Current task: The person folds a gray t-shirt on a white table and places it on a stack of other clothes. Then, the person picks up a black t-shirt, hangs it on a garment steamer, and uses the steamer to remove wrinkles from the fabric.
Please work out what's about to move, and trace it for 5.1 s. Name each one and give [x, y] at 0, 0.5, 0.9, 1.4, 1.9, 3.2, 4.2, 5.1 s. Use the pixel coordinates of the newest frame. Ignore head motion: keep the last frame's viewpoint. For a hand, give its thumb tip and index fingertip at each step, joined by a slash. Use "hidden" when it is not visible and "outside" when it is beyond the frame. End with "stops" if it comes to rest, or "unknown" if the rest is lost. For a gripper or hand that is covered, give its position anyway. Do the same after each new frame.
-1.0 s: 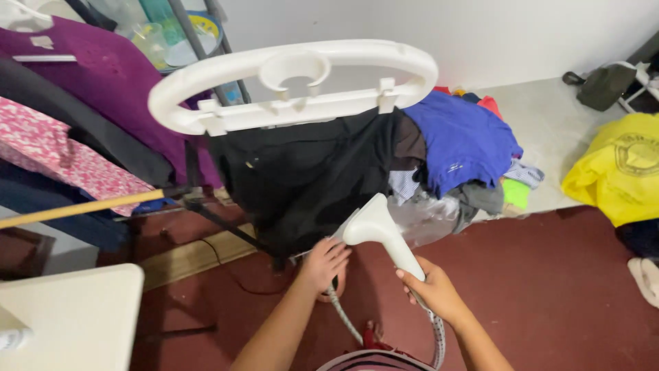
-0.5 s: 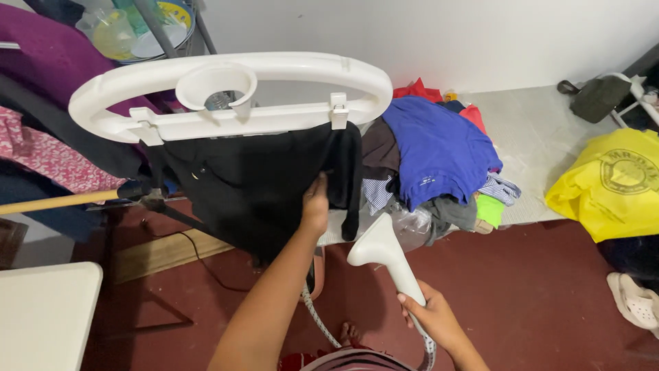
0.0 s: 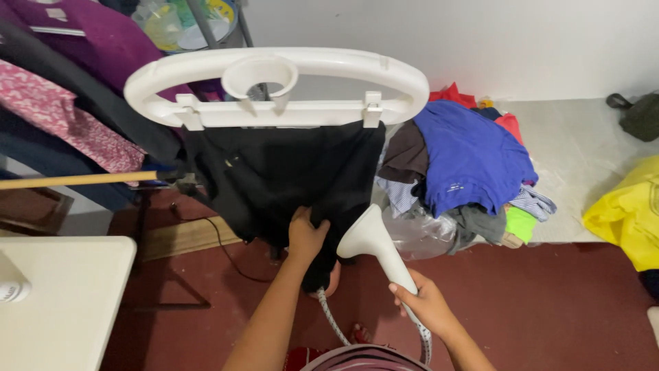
white garment steamer wand: [378, 242] [367, 238] [350, 255] [363, 184] [334, 248] [367, 163] [353, 178] [306, 28]
black garment: [286, 185] [302, 187] [309, 179] [302, 184] [298, 180] [303, 185] [276, 217] [276, 217]
left hand: [326, 220]/[316, 206] [338, 258]/[334, 246] [335, 272]/[337, 264] [337, 283]/[338, 269] [325, 281]/[322, 263] [334, 281]/[332, 263] [275, 229]/[273, 214] [221, 113]/[215, 89]
right hand: [392, 286]/[390, 277] [375, 283]/[374, 279] [359, 295]/[368, 295] [365, 222]/[378, 215] [348, 283]/[356, 280] [364, 198]/[378, 205] [356, 229]/[365, 211] [251, 74]/[270, 35]

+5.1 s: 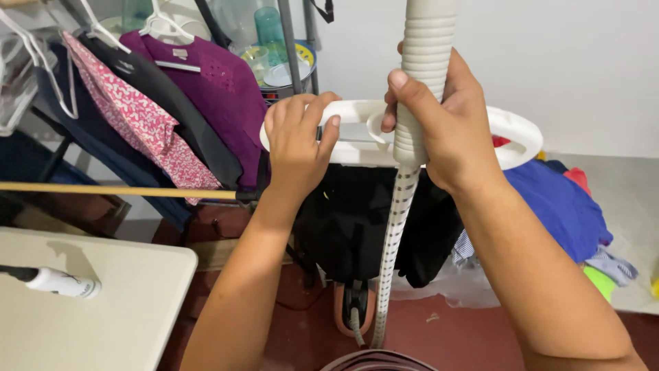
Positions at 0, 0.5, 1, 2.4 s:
white garment steamer wand: [428, 41] [431, 43] [403, 62] [375, 100]
black garment: [369, 220] [369, 220] [369, 220] [347, 204]
left hand: [337, 118]/[335, 98] [350, 124]/[347, 100] [318, 160]/[286, 144] [315, 203]/[316, 202]
right hand: [394, 75]/[400, 47] [392, 96]/[408, 65] [407, 109]/[433, 71] [404, 155]/[402, 147]

